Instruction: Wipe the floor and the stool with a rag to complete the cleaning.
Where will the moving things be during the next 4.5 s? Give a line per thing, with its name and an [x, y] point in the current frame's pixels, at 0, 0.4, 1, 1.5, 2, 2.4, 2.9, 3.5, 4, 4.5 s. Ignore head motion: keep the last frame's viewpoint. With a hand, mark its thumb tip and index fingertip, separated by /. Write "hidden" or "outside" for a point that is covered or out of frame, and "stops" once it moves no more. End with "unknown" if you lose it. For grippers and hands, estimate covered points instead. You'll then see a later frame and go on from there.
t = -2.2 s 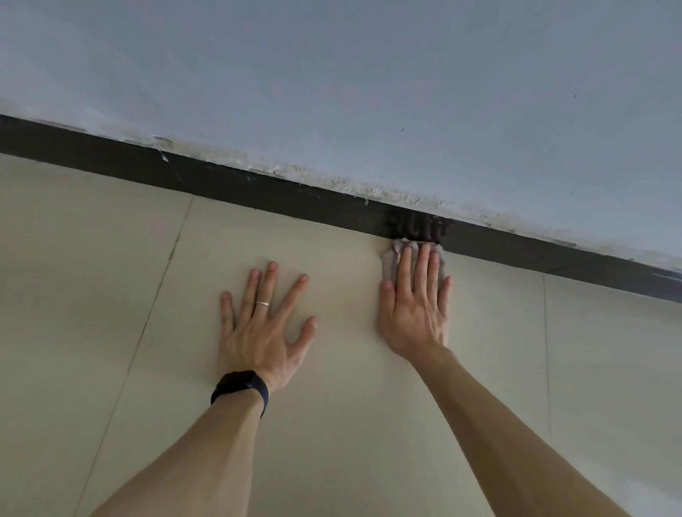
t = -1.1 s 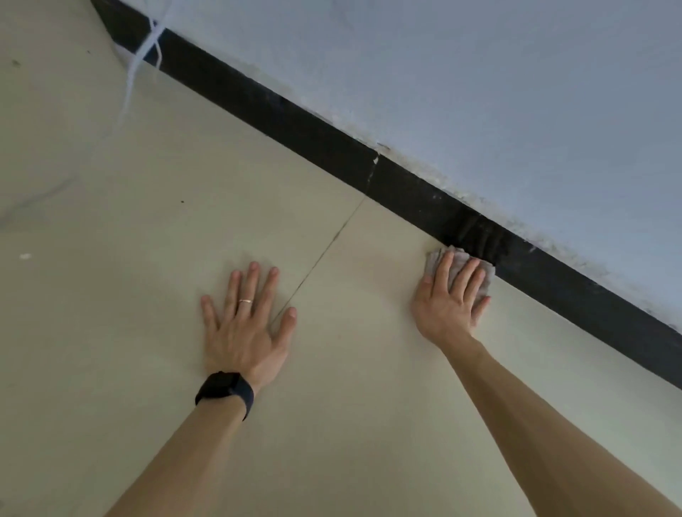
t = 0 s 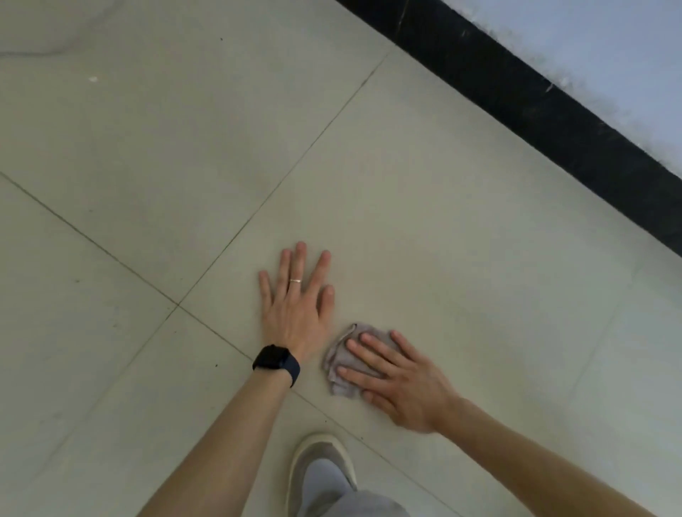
small gray rag: [359, 360] [319, 355] [372, 158] [364, 49] [303, 3] [277, 13] [224, 89] [124, 90] [137, 143] [194, 275]
left hand: [325, 291]/[320, 256] [287, 287]/[284, 251] [238, 191]/[222, 155] [227, 150]/[204, 113] [226, 150]/[203, 112] [228, 149]/[203, 110] [133, 156]/[100, 124] [36, 215]/[8, 190] [35, 216]/[8, 191] [143, 222]/[121, 185]
right hand: [366, 393]/[343, 365] [328, 381]/[306, 352] [350, 175]/[362, 143] [346, 66]/[360, 37] [287, 19]/outside [259, 33]/[268, 2] [219, 112]/[212, 79] [117, 112]/[113, 79] [141, 172]/[123, 139] [210, 302]/[179, 281]

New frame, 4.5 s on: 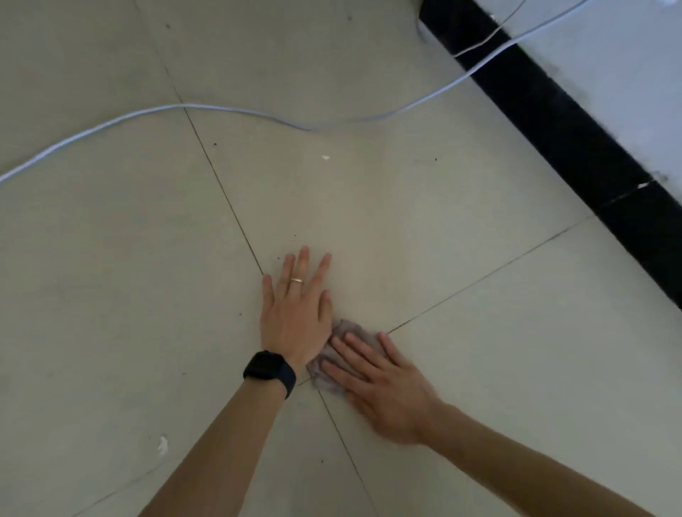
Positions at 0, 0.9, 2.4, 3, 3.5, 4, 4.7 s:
small gray rag: [344, 357] [375, 431] [387, 404] [476, 397] outside outside hidden
left hand: [326, 291]/[324, 253] [359, 325]/[359, 290] [357, 356]/[359, 318] [381, 364]/[356, 316] outside/[463, 456] [476, 516]/[466, 455] unknown
right hand: [349, 391]/[329, 356] [368, 471]/[356, 425] [389, 439]/[373, 395] [456, 421]/[461, 379] outside outside unknown

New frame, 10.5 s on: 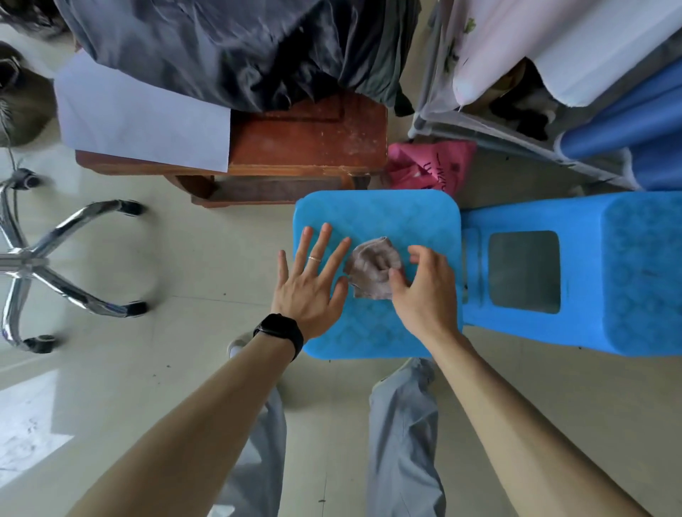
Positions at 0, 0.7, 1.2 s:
left hand: [345, 277]/[343, 238] [361, 283]/[348, 237] [362, 283]/[348, 238]
right hand: [393, 270]/[408, 251] [386, 288]/[391, 252] [381, 288]/[385, 251]

